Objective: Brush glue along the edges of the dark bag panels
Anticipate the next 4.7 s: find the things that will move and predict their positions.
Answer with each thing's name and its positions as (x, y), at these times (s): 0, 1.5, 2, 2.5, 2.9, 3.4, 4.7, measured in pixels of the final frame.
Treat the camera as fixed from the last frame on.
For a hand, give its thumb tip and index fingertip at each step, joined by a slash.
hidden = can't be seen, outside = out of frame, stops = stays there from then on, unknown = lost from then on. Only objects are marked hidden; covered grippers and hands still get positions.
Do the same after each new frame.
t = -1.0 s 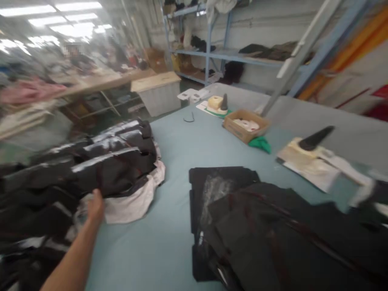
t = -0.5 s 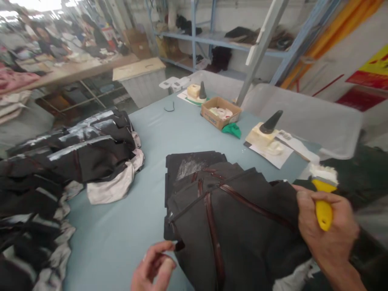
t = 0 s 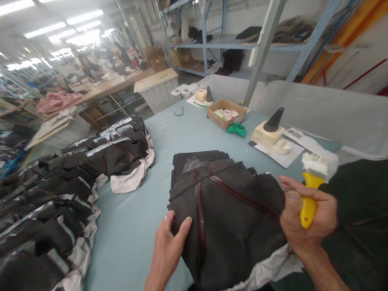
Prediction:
yellow-handled glue brush: (312, 191) (287, 183) (248, 190) (251, 186) (220, 193) (218, 197) (165, 211)
dark bag panel with brown zippers: (230, 226) hidden hidden (229, 235) (233, 241) (243, 238) (255, 226)
right hand: (288, 193)/(297, 196) (283, 174)/(273, 177) (246, 179)/(238, 186) (243, 174)/(237, 183) (217, 183)/(213, 194) (206, 187)/(205, 194) (159, 203)/(159, 216)

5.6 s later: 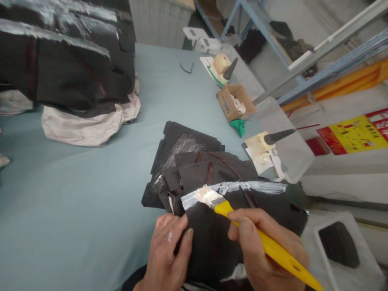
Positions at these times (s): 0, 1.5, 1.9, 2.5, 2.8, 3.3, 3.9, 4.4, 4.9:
yellow-handled glue brush: (252, 230) (304, 227) (310, 211) (351, 215) (311, 216) (308, 242) (314, 221) (287, 178) (271, 166)
dark bag panel with brown zippers: (233, 230) hidden hidden (238, 226) (237, 228) (244, 232) (245, 235) (248, 241) (245, 238)
right hand: (243, 216)/(231, 224) (303, 219)/(293, 223) (312, 200)/(293, 209) (345, 206)/(333, 211) (297, 207)/(290, 211) (288, 239)/(279, 240) (278, 216)/(277, 212) (273, 151)/(278, 185) (237, 150)/(275, 178)

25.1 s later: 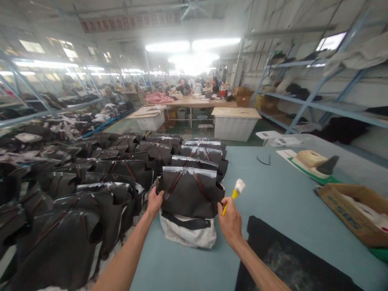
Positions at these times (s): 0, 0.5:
yellow-handled glue brush: (232, 198) (230, 190)
dark bag panel with brown zippers: (190, 198) (189, 190)
left hand: (164, 184)/(163, 184) (169, 178)/(167, 177)
right hand: (221, 201)/(222, 204) (216, 188)/(219, 192)

